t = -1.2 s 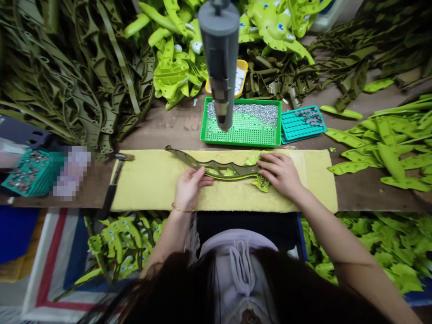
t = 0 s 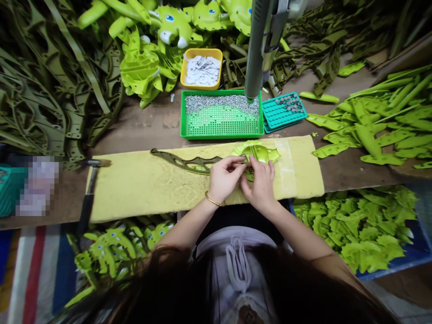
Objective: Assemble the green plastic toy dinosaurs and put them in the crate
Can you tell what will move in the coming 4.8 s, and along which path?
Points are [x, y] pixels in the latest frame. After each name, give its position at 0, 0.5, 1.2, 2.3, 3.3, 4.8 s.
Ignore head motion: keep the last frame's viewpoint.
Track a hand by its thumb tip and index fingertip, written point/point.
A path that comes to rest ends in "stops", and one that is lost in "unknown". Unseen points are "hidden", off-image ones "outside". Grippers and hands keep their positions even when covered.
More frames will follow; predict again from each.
olive curved lattice limb: [196, 164] [194, 164] [195, 163] [195, 164] [195, 164] [185, 166]
left hand: [247, 167]/[246, 160] [245, 168]/[240, 161] [242, 167]/[241, 162] [245, 178]/[247, 169] [249, 168]/[247, 170] [241, 170]/[237, 174]
right hand: [244, 176]/[249, 155] [249, 173]/[245, 170] [247, 173]/[243, 170] [249, 172]/[250, 170] [256, 178]/[255, 174] [248, 176]/[247, 178]

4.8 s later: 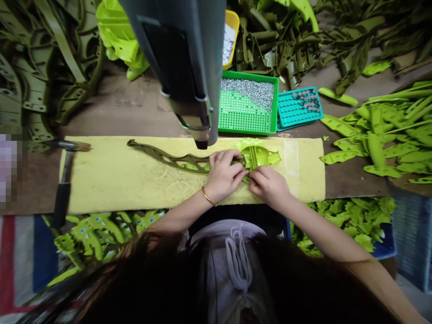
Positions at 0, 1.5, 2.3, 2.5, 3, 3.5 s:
olive curved lattice limb: [186, 162] [186, 160] [186, 160] [186, 160] [186, 160] [179, 153]
green dinosaur face shell half: hidden [425, 212] [254, 163] [250, 159] stops
left hand: [247, 170]/[241, 173] [245, 207]/[250, 178] [187, 178]/[185, 176] [190, 179]/[186, 174] [191, 180]/[186, 174] [202, 158]/[199, 159]
right hand: [253, 176]/[250, 178] [344, 187]/[338, 157] [267, 176]/[265, 151] [263, 172]/[260, 146] [259, 172]/[255, 148] [261, 171]/[259, 146]

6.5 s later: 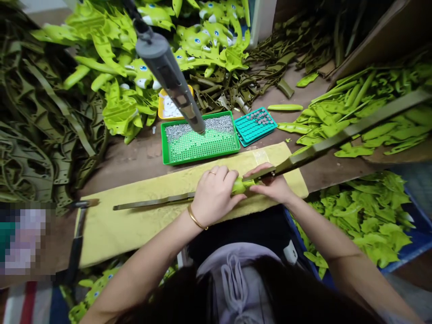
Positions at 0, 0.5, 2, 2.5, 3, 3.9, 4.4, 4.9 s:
olive curved lattice limb: [169, 200] [154, 200] [138, 216] [155, 211] [149, 206] [161, 201] [163, 206] [160, 205]
green dinosaur face shell half: [239, 185] [233, 177] [233, 177] [228, 190] [220, 199] [213, 190] [209, 187] [206, 191]
olive curved lattice limb: [331, 142] [295, 123] [290, 116] [300, 141] [276, 134] [263, 139] [266, 139] [265, 143]
small green tapered cover: hidden hidden hidden hidden hidden [362, 113] [265, 148] [265, 149]
left hand: [244, 195]/[235, 179] [235, 185]/[233, 172] [240, 185]/[236, 170] [247, 196]/[230, 182] [247, 182]/[249, 160] [250, 166]/[246, 163] [251, 167]/[250, 144] [250, 169]/[250, 147]
right hand: [251, 190]/[255, 174] [261, 153]/[255, 140] [238, 177]/[248, 154] [229, 189]/[235, 182] [270, 162]/[259, 169] [345, 130]/[350, 119] [272, 146]/[265, 142] [269, 152]/[267, 145]

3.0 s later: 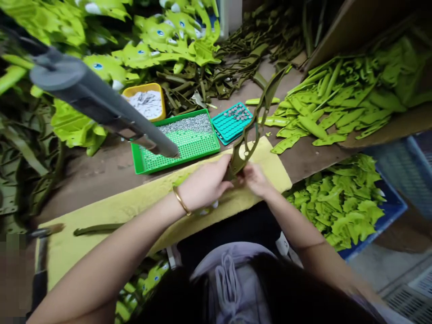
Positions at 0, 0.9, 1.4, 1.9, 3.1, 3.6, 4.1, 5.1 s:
olive curved lattice limb: [115, 228] [132, 219] [133, 225] [128, 225] [119, 214] [118, 215] [116, 211] [104, 213]
green dinosaur face shell half: [201, 205] [194, 197] [187, 195] [184, 200] [177, 197] [169, 202] [171, 196] [168, 197]
olive curved lattice limb: [252, 131] [241, 136] [243, 137] [242, 141] [235, 151] [230, 156] [233, 161] [232, 160]
small green tapered cover: hidden [332, 102] [244, 146] [244, 147] [234, 157] [229, 160] [233, 163] [235, 159]
small green tapered cover: [287, 144] [287, 144] [287, 144] [287, 144] [287, 144] [288, 143] [258, 157] [230, 181]
left hand: [229, 183]/[229, 160] [230, 166]/[227, 163] [231, 167]/[228, 142] [229, 170]/[229, 146] [226, 174]/[226, 165] [219, 178]/[218, 169] [222, 179]/[224, 173] [225, 167]/[226, 177]
right hand: [248, 161]/[241, 168] [319, 120]/[323, 109] [250, 143]/[243, 140] [248, 149]/[245, 142] [312, 115]/[307, 110] [302, 135]/[293, 130] [262, 156]/[270, 128] [232, 187]/[226, 176]

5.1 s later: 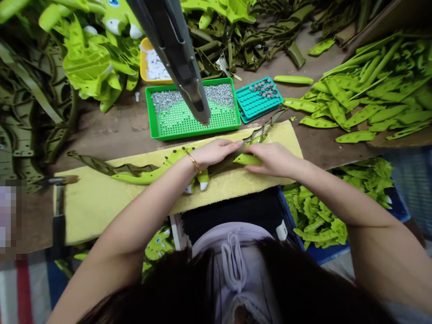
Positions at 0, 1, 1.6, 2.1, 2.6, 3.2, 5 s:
olive curved lattice limb: [121, 167] [121, 172] [120, 172] [116, 167] [125, 167] [114, 162] [93, 154]
green dinosaur face shell half: [184, 165] [180, 165] [175, 168] [176, 174] [180, 159] [173, 169] [171, 162]
olive curved lattice limb: [253, 138] [253, 131] [263, 129] [249, 129] [254, 124] [246, 148] [235, 144]
small green tapered cover: [248, 159] [252, 143] [239, 160] [242, 148] [254, 136] [244, 159] [243, 151]
gray electric screwdriver: [172, 50] [172, 50] [172, 50] [172, 50] [172, 50] [172, 50] [262, 57]
left hand: [246, 144]/[242, 155] [245, 158]/[239, 149] [264, 148]/[254, 137] [248, 146]/[239, 154] [247, 152]/[240, 142] [227, 173]/[226, 155] [219, 157]/[222, 149]
right hand: [247, 167]/[243, 155] [254, 142]/[253, 148] [264, 131]/[268, 147] [276, 120]/[266, 148] [230, 153]/[236, 164] [211, 116]/[222, 123] [226, 62]/[221, 55]

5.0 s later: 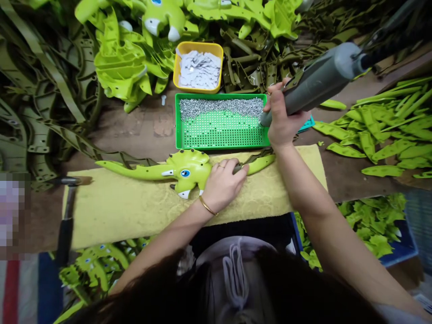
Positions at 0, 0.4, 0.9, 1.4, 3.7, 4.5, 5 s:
gray electric screwdriver: [314, 86] [367, 165] [359, 141] [325, 96] [255, 75] [298, 138] [274, 86]
left hand: [244, 176]/[247, 167] [246, 175]/[248, 166] [245, 175]/[246, 165] [234, 178]/[240, 167] [226, 179]/[223, 169] stops
right hand: [278, 87]/[267, 75] [323, 158]/[336, 133] [303, 139]/[320, 112] [277, 107]/[270, 93] [216, 92]/[216, 86] [245, 153]/[259, 123] [223, 111]/[238, 87]

